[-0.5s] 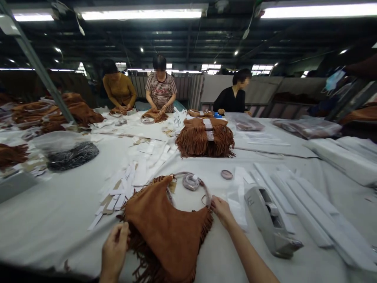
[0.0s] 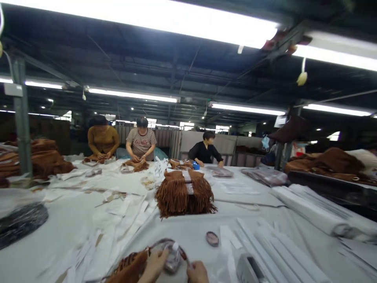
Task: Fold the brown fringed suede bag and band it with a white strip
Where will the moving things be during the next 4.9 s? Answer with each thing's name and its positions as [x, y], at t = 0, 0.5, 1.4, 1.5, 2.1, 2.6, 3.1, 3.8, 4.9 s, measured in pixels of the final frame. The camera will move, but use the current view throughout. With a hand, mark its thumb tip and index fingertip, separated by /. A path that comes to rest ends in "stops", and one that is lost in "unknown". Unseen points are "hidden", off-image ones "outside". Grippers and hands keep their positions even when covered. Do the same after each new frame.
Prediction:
brown fringed suede bag: [131, 271] outside outside outside outside outside outside outside outside
right hand: [189, 268]/[192, 268] outside/[145, 259] outside outside outside outside outside outside outside

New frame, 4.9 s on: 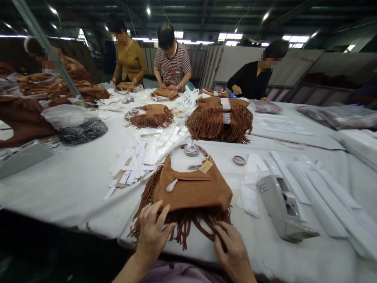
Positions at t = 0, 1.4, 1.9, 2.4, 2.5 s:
left hand: [168, 219]/[168, 205] [186, 227]/[193, 222] [166, 227]/[175, 225] [179, 216]/[185, 210] [181, 213]/[187, 207]
right hand: [216, 235]/[211, 224] [197, 221]/[193, 216] [212, 222]/[205, 221] [195, 218]/[194, 211] [193, 217]/[192, 211]

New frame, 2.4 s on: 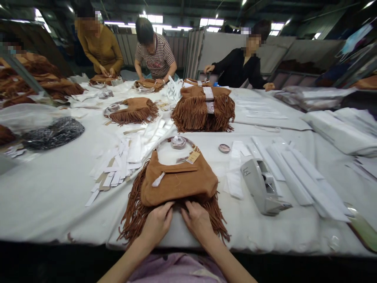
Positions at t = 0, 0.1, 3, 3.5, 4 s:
translucent white strip: [234, 180] [234, 180] [246, 181] [280, 191] [293, 260]
right hand: [185, 209]/[184, 203] [184, 208]/[183, 202] [254, 161]/[250, 167] [324, 195]/[310, 197] [335, 208]/[315, 201]

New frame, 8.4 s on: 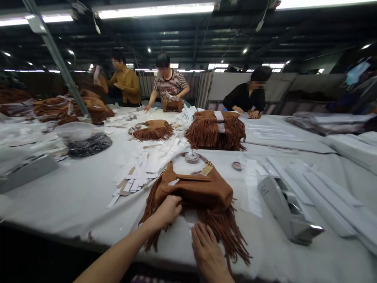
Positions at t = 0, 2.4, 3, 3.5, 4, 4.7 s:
brown fringed suede bag: [194, 191] [195, 200] [195, 201] [197, 188] [192, 190] [197, 190]
left hand: [178, 205]/[181, 209] [187, 174]/[184, 175] [185, 170]/[184, 171] [197, 205]/[194, 186] [192, 191]/[183, 196] [198, 189]/[185, 193]

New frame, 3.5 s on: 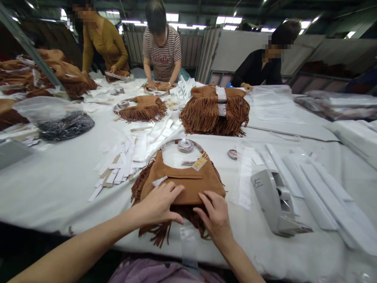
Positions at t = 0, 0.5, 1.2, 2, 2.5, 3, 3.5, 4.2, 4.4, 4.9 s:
left hand: [183, 207]/[182, 184] [181, 188]/[170, 193] [187, 188]/[172, 191] [185, 190]/[175, 197] [185, 195]/[174, 200] [183, 218]/[183, 207] [187, 203]/[178, 205] [178, 191]/[174, 193] stops
right hand: [198, 207]/[202, 195] [199, 191]/[200, 190] [219, 217]/[213, 210] [201, 213]/[196, 203] [195, 193]/[193, 188] [191, 197]/[194, 202] [195, 206]/[197, 191] [203, 202]/[202, 195] [192, 216]/[194, 205] [198, 211]/[192, 206]

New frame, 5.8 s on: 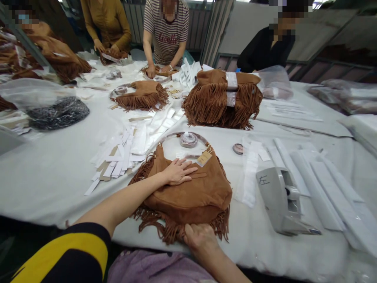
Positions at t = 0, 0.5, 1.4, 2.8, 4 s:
brown fringed suede bag: [188, 189] [187, 190] [184, 197] [176, 196] [186, 192]
left hand: [191, 179]/[196, 169] [192, 181]/[197, 171] [198, 192]/[206, 186] [165, 250]/[170, 241] [186, 218]/[186, 222]
right hand: [183, 226]/[185, 230] [208, 251]/[202, 238] [220, 241]/[227, 234] [186, 179]/[190, 173] [251, 208]/[242, 207]

